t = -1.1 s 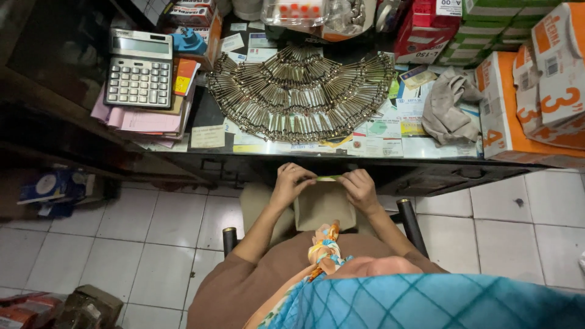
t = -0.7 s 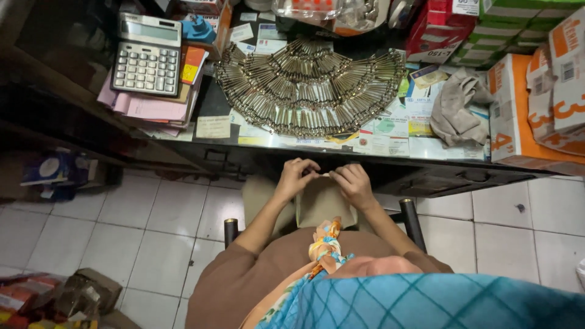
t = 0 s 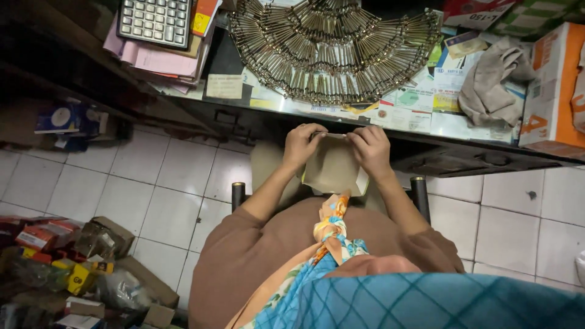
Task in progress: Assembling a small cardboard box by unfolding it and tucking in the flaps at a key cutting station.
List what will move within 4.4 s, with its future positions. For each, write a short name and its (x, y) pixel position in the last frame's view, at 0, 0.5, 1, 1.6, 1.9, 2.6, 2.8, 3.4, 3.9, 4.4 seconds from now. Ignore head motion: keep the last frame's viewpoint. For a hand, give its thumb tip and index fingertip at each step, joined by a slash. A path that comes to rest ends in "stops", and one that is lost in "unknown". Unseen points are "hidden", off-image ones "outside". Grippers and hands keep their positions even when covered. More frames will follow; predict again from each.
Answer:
small cardboard box with yellow-green exterior: (335, 165) (337, 167) (334, 169) (331, 168) (327, 167) (324, 167) (324, 165) (321, 166) (320, 162) (329, 167)
left hand: (324, 134)/(326, 132) (327, 138)/(327, 137) (327, 139)/(327, 138) (325, 137)/(325, 136) (325, 138)/(325, 137) (321, 139)/(320, 138) (318, 137)/(317, 136) (316, 139)/(315, 139) (307, 136)/(309, 137) (314, 150)/(312, 134)
right hand: (351, 134)/(349, 136) (342, 136)/(342, 137) (337, 136)/(339, 142) (340, 140)/(333, 139) (335, 136)/(333, 138) (332, 139)/(333, 141) (335, 140)/(336, 141) (346, 144)/(339, 142) (347, 141)/(346, 140) (360, 140)/(358, 141)

